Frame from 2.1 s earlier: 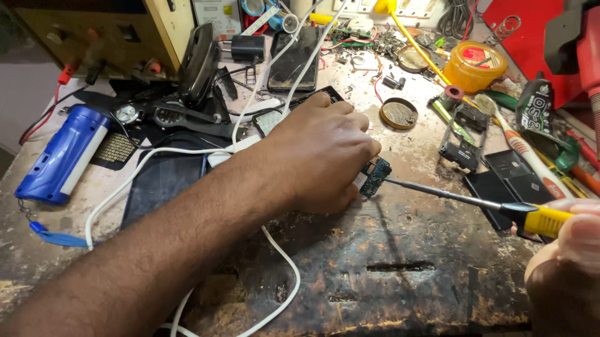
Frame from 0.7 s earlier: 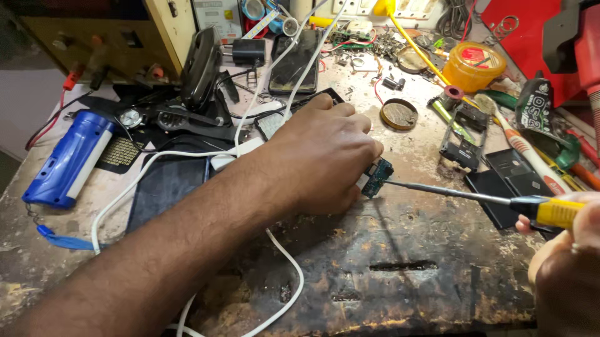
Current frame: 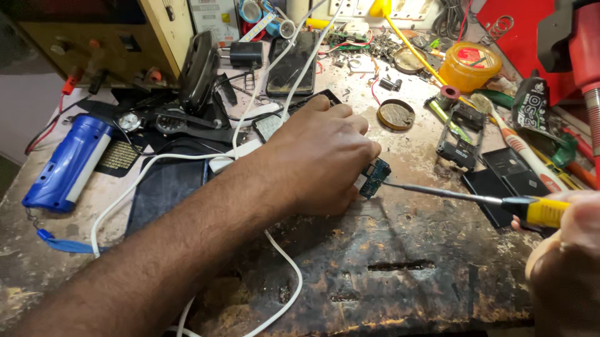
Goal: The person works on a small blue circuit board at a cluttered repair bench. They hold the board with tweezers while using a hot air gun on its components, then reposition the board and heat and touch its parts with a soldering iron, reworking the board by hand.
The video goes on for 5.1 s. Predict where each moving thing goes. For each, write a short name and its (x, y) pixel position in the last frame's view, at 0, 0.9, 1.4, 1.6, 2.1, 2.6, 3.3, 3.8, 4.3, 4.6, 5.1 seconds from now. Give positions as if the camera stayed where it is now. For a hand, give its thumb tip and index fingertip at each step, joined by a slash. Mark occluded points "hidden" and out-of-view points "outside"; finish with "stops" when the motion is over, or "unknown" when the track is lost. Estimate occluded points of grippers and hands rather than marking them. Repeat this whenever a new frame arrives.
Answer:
small blue circuit board: (373, 178) (364, 180) (364, 180) (363, 180) (360, 173) (368, 168) (365, 156) stops
yellow-handled soldering iron: (532, 210) outside outside outside (517, 53) (500, 71) (502, 125) (495, 135) stops
left hand: (342, 186)/(354, 160) (340, 193)/(356, 160) (344, 200)/(351, 160) (341, 202)/(356, 154) (341, 186)/(355, 156) (350, 177)/(372, 155) (347, 171)/(370, 144) (345, 171)/(370, 144) (346, 168)/(372, 140) (346, 167)/(372, 140) (342, 159)/(372, 141)
right hand: (583, 214)/(550, 215) outside/(589, 265) outside/(586, 267) outside (553, 18)/(546, 37) (534, 47)/(535, 50) (547, 107)/(540, 113) (535, 120)/(531, 125) (542, 119)/(536, 126) stops

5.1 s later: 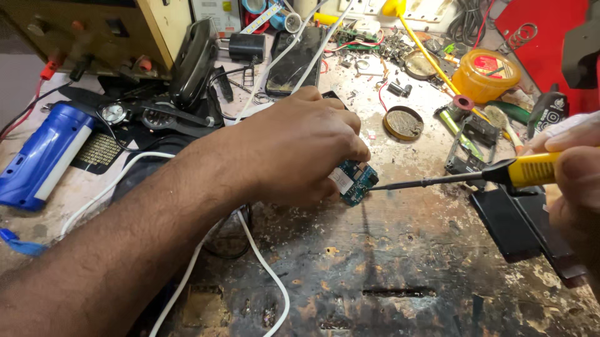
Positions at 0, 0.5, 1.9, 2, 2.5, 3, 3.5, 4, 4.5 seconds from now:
yellow-handled soldering iron: (514, 172) (513, 172) (515, 165) (522, 162) (514, 164) (512, 170) (516, 171) (511, 174) (508, 176)
left hand: (325, 186)/(362, 167) (321, 184)/(364, 164) (324, 188)/(362, 166) (325, 188)/(364, 164) (324, 188)/(363, 164) (330, 198)/(363, 165) (326, 195)/(361, 167) stops
right hand: (576, 162)/(560, 165) (576, 159)/(561, 165) (578, 139)/(558, 158) (585, 140)/(560, 156) (578, 146)/(562, 158) (566, 159)/(564, 155) (574, 152)/(562, 164) (571, 159)/(558, 165) (569, 163)/(558, 170)

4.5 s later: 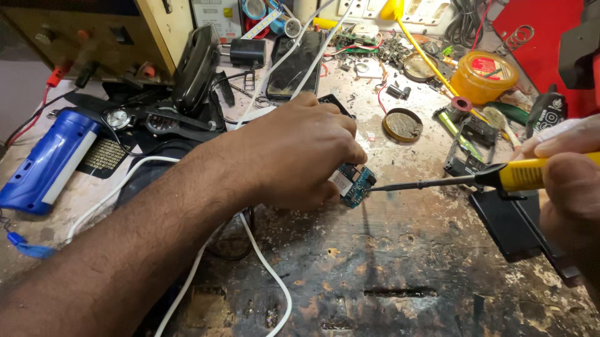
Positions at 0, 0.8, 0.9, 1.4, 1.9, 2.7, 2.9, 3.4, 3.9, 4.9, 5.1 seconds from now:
right hand: (564, 163)/(554, 170) (570, 158)/(560, 165) (573, 159)/(560, 166) (572, 162)/(558, 165) (566, 161)/(556, 165) (567, 162)/(555, 167) (566, 160)/(555, 167) (566, 159)/(554, 164) (565, 160)/(553, 164) (577, 150)/(566, 159) (567, 154)/(557, 156)

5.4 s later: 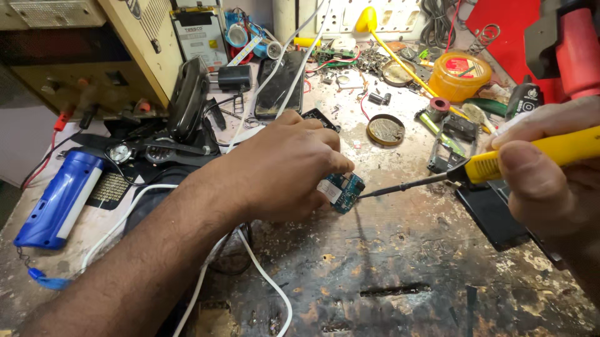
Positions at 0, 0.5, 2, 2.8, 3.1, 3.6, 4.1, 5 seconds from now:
small blue circuit board: (341, 190) (341, 190) (341, 191) (341, 192) (341, 192) (340, 193) (312, 205) (397, 295)
yellow-handled soldering iron: (472, 169) (470, 172) (470, 174) (469, 178) (467, 179) (500, 157) outside (574, 276)
left hand: (320, 211)/(350, 174) (324, 213)/(352, 173) (321, 211)/(352, 174) (322, 213)/(351, 176) (320, 211)/(352, 174) (319, 216)/(350, 177) (290, 230)/(312, 189) outside/(406, 252)
right hand: (512, 144)/(510, 147) (512, 145)/(509, 149) (506, 148)/(506, 151) (510, 151)/(511, 149) (510, 154)/(511, 150) (539, 142)/(535, 139) (482, 319)/(486, 309) (489, 334)/(553, 315)

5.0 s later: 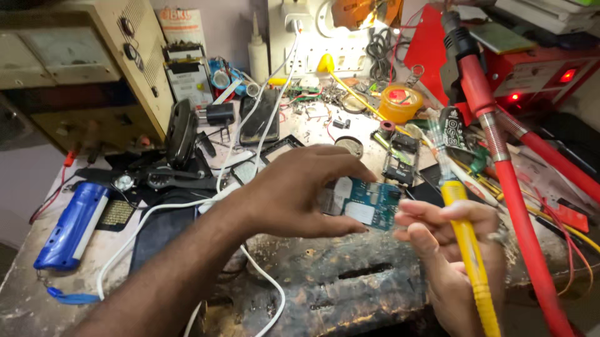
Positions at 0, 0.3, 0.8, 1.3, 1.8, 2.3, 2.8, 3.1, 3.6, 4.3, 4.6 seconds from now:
small blue circuit board: (364, 203) (367, 204) (363, 201) (351, 191) (335, 163) (331, 171) (335, 164) (340, 160) (332, 179) (333, 180) (328, 183)
yellow-handled soldering iron: (453, 191) (442, 181) (454, 174) (459, 174) (454, 176) (444, 184) (448, 177) (461, 165) (458, 132) (410, 93) (398, 102)
left hand: (354, 232)/(366, 182) (357, 231)/(371, 182) (358, 229)/(367, 181) (348, 217)/(343, 175) (336, 184)/(328, 167) (324, 182)/(342, 145) (331, 174)/(329, 153) (331, 169)/(328, 150) (329, 179)/(332, 156) (332, 200)/(331, 166) (324, 206)/(328, 170)
right hand: (419, 233)/(448, 215) (411, 216)/(441, 200) (423, 211)/(445, 200) (429, 211)/(446, 191) (437, 209)/(448, 191) (438, 219)/(457, 185) (447, 207)/(470, 186) (452, 171)/(468, 162) (448, 141)/(451, 149) (419, 77)/(419, 86) (405, 88)/(407, 93)

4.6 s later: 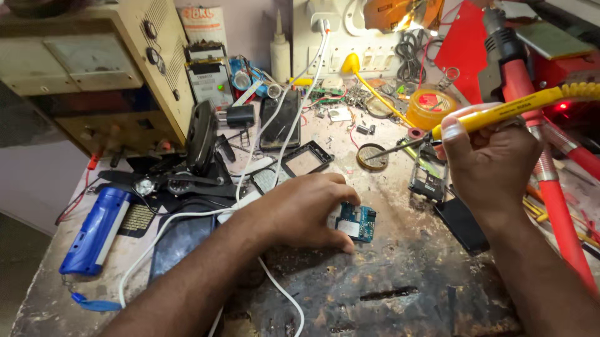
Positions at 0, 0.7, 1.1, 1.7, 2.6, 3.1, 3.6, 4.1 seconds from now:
small blue circuit board: (354, 222) (341, 218) (343, 217) (346, 220) (346, 222) stops
yellow-handled soldering iron: (439, 133) (487, 196) (480, 243) (469, 255) (465, 260) (463, 268) stops
left hand: (350, 249)/(355, 206) (330, 235)/(337, 209) (328, 230)/(339, 209) (330, 231)/(347, 208) (329, 233)/(347, 211) (331, 232)/(339, 216) (330, 237)/(339, 217) (329, 236)/(346, 214)
right hand: (449, 119)/(450, 123) (519, 201)/(514, 190) (507, 249)/(516, 247) (496, 267)/(508, 261) (491, 270)/(503, 265) (482, 275)/(498, 263) (487, 278)/(503, 270) (484, 278)/(502, 269)

